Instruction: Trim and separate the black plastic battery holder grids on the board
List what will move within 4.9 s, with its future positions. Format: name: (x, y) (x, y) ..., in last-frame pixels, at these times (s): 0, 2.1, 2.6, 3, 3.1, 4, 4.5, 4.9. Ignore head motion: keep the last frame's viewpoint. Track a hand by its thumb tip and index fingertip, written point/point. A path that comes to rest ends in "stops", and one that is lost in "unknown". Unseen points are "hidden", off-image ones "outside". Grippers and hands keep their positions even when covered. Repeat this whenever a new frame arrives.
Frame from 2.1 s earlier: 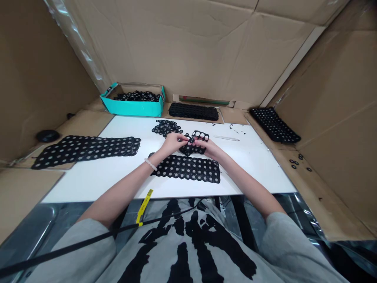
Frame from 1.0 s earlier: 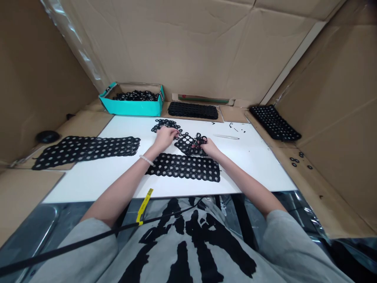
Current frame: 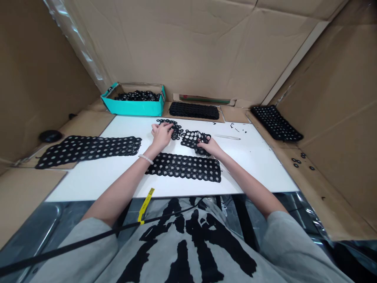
black perforated grid sheet: (195, 141) (193, 141) (198, 139) (192, 138) (194, 140) (188, 134) (194, 137) (193, 137)
small black ring: hidden (136, 136) (136, 136) (136, 136) (136, 136) (136, 136) (143, 128) (146, 129)
left hand: (175, 130)/(175, 126) (178, 127)/(178, 132) (192, 142)/(191, 140) (165, 123)/(168, 121) (170, 126)/(171, 120) (179, 127)/(176, 126) (147, 130)/(142, 130) unknown

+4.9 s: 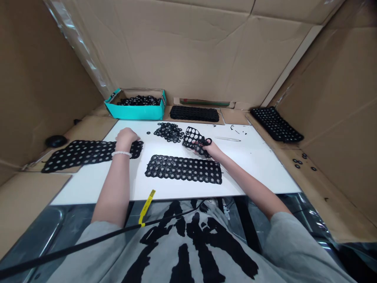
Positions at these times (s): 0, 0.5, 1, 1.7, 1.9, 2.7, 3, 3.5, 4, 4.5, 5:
black perforated grid sheet: (194, 140) (198, 141) (194, 138) (194, 137) (198, 138) (197, 136) (194, 140) (198, 144) (204, 140) (200, 140) (195, 143)
right hand: (202, 149)/(200, 145) (202, 149)/(200, 145) (204, 146)/(204, 142) (203, 148)/(203, 143) (203, 146)/(204, 142) (204, 141)/(200, 133) (197, 145)/(198, 143) (199, 144)/(202, 145) (203, 138)/(203, 138) (200, 140)/(200, 140) (196, 142)/(196, 143)

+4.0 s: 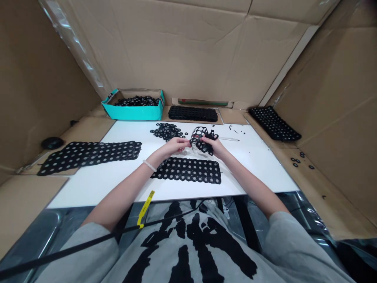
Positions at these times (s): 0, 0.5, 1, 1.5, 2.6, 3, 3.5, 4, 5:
black perforated grid sheet: (203, 140) (198, 140) (194, 144) (195, 143) (193, 144) (197, 143) stops
left hand: (191, 145)/(192, 145) (186, 138)/(183, 141) (182, 137)/(182, 136) (186, 139)/(183, 140) (168, 127)/(171, 128) (194, 148)/(193, 145) (183, 137)/(181, 127) (183, 137)/(181, 137) (182, 134)/(181, 127)
right hand: (201, 139)/(202, 138) (199, 140)/(198, 140) (194, 143)/(195, 144) (194, 142)/(195, 143) (194, 145)/(196, 147) (195, 143)/(196, 143) (195, 144)/(197, 143) (194, 148)/(195, 145) (194, 148)/(198, 146)

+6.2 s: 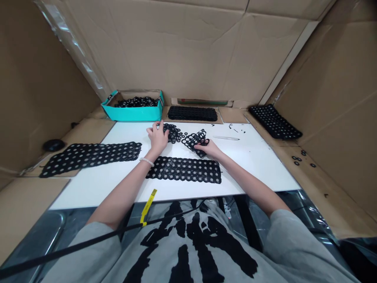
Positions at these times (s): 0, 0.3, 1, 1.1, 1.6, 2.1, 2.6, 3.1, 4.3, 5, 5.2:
black perforated grid sheet: (195, 141) (198, 142) (197, 141) (197, 141) (197, 141) (195, 142) (195, 139) (197, 140) (209, 140) (200, 75) (186, 70)
left hand: (168, 129)/(166, 122) (194, 147)/(192, 144) (190, 143)/(188, 141) (189, 141)/(187, 143) (192, 146)/(190, 143) (173, 129)/(171, 123) (177, 132)/(179, 133) (190, 142)/(189, 142) (173, 145)/(175, 144) (161, 135)/(160, 136) (163, 122)/(163, 122)
right hand: (194, 147)/(197, 147) (194, 145)/(194, 144) (193, 145)/(202, 145) (193, 146)/(200, 146) (193, 146)/(200, 146) (193, 148)/(198, 146) (193, 147)/(196, 146) (191, 147)/(195, 147) (227, 130)/(230, 132) (209, 57)/(206, 69) (202, 52)/(198, 63)

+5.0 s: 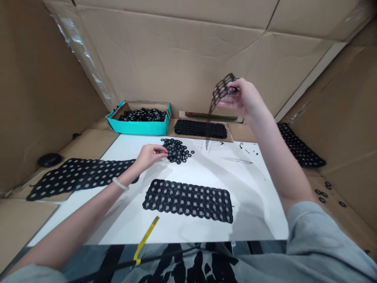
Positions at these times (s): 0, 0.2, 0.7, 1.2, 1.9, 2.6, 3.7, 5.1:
black perforated grid sheet: (217, 96) (200, 88) (201, 126) (202, 126) hidden hidden hidden hidden
stack of black empty grid sheets: (200, 129) (200, 129) (200, 129) (200, 129) (197, 128) (203, 103) (215, 134) (214, 136)
left hand: (168, 156)/(167, 156) (171, 140)/(171, 140) (178, 131)/(181, 119) (181, 126)/(183, 119) (177, 140)/(176, 135) (208, 106)/(202, 103) (218, 143)/(213, 140) (217, 141)/(213, 140)
right hand: (229, 77)/(225, 90) (220, 71)/(214, 82) (224, 126)/(224, 129) (223, 126)/(224, 124) (188, 127)/(191, 125) (203, 96)/(205, 98) (230, 121)/(229, 116) (219, 129)/(217, 111)

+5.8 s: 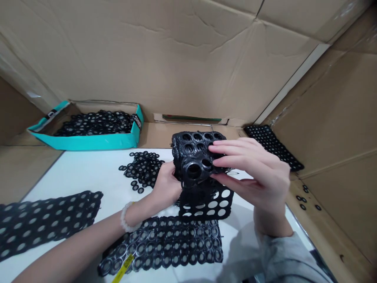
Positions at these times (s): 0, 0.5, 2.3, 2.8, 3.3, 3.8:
left hand: (206, 179)/(195, 169) (204, 179)/(199, 170) (204, 177)/(196, 171) (206, 186)/(199, 177) (207, 182)/(200, 171) (208, 190)/(201, 187)
right hand: (216, 174)/(211, 168) (215, 162)/(210, 141) (219, 201)/(221, 176) (209, 160)/(206, 161) (230, 179)/(221, 169) (213, 153)/(211, 154)

